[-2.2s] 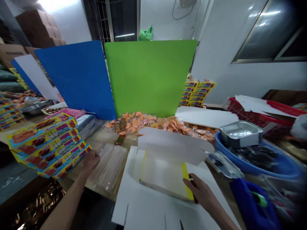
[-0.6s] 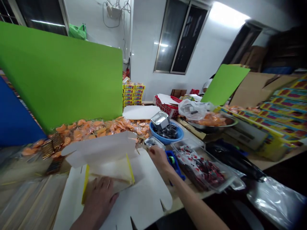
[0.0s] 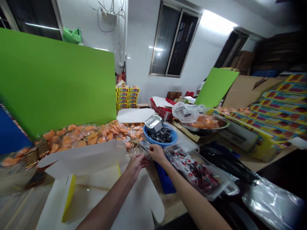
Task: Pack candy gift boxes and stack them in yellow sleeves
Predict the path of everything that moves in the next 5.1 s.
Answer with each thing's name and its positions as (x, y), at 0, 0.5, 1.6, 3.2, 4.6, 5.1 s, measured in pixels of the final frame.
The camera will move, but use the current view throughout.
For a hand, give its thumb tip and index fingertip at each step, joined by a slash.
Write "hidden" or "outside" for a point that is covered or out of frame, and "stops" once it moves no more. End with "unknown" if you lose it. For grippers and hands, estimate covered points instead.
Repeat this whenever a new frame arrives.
foil tray: (146, 148) (148, 157) (168, 188) (95, 192) (93, 184) (93, 184)
red and white sachet: hidden hidden (161, 194) (91, 198) hidden hidden
brown wrapped candy: hidden hidden (57, 142) (29, 159) (96, 186) (96, 186)
left hand: (147, 154)/(147, 157) (146, 156)/(147, 157) (161, 178)/(163, 181) (35, 172)/(30, 174) unknown
right hand: (150, 151)/(149, 153) (171, 159)/(171, 158) (189, 160)/(186, 159) (100, 185)/(101, 191) (131, 137)/(131, 141) (121, 129)/(116, 126)

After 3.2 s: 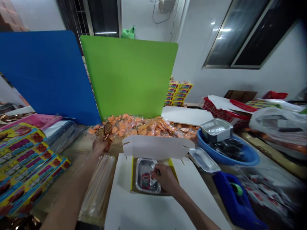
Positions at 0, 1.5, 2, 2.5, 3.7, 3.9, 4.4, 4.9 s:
yellow printed candy box: (154, 172) (154, 172) (154, 172) (154, 172) (154, 172) (154, 172) (155, 174) (159, 182)
foil tray: (148, 176) (144, 167) (144, 167) (144, 167) (147, 173) (148, 174) (150, 178) hidden
brown wrapped candy: (104, 132) (145, 170) (145, 170) (145, 170) (145, 170) (145, 170) (145, 170) hidden
orange wrapped candy: hidden hidden hidden (142, 169) (151, 177) (151, 177) (148, 176) hidden
orange wrapped candy: hidden hidden (164, 118) (189, 124) (164, 174) (164, 170) (164, 175) hidden
right hand: (154, 172)/(154, 177) (189, 137)/(187, 141) (168, 125)/(163, 120) (191, 126)/(191, 122) (166, 173)/(164, 176) (167, 179)/(163, 178) (178, 155)/(174, 153) (181, 191)/(174, 170)

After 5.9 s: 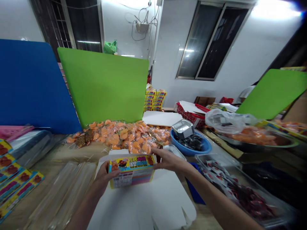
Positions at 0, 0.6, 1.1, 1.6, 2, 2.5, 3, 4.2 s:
left hand: (120, 171)/(117, 162) (109, 162)/(114, 164) (110, 179)/(115, 166) (118, 167)/(128, 160) (116, 171)/(128, 163) (130, 177)/(133, 160) (126, 170)/(136, 163) (129, 172)/(137, 169)
right hand: (152, 168)/(151, 160) (151, 171)/(147, 161) (149, 174)/(140, 157) (149, 172)/(140, 157) (149, 173)/(141, 158) (146, 170)/(141, 155) (174, 177)/(175, 165) (209, 199)/(207, 203)

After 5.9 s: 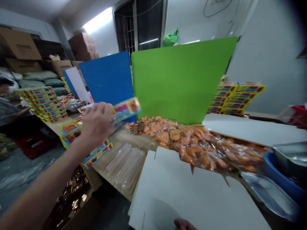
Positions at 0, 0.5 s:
yellow printed candy box: (118, 113) (79, 118)
left hand: (114, 118)/(111, 111) (85, 122)/(82, 117)

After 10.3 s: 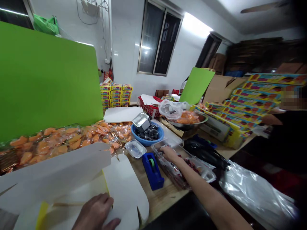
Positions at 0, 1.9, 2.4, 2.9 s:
foil tray: (135, 149) (136, 155) (140, 158) (145, 178)
red and white sachet: hidden (137, 160) (141, 165) (145, 187)
small black candy packet: hidden (147, 134) (151, 134) (142, 181)
right hand: (164, 153)/(160, 153) (145, 136)/(145, 135) (150, 136)/(150, 139) (188, 176)/(187, 177)

